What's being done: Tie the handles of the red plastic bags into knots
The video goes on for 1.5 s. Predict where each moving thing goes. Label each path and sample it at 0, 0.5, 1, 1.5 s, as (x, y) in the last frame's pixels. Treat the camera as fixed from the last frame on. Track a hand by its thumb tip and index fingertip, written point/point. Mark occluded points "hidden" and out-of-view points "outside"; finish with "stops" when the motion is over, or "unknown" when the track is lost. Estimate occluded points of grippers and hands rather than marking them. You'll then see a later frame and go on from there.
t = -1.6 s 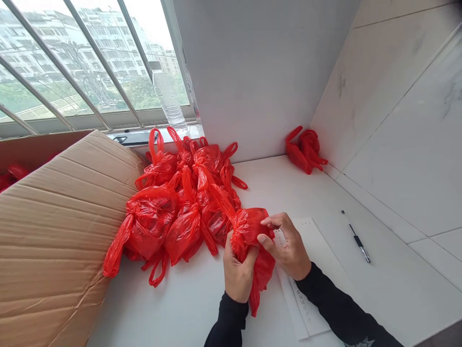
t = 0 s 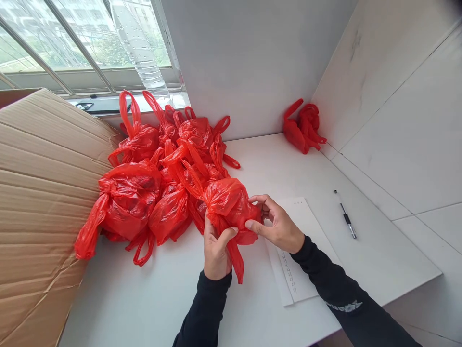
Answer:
left hand: (236, 224)/(224, 205) (242, 223)/(227, 201) (244, 220)/(220, 198) (236, 219)/(213, 200)
right hand: (247, 225)/(248, 204) (254, 212)/(255, 197) (255, 209)/(253, 207) (254, 211)/(255, 213)

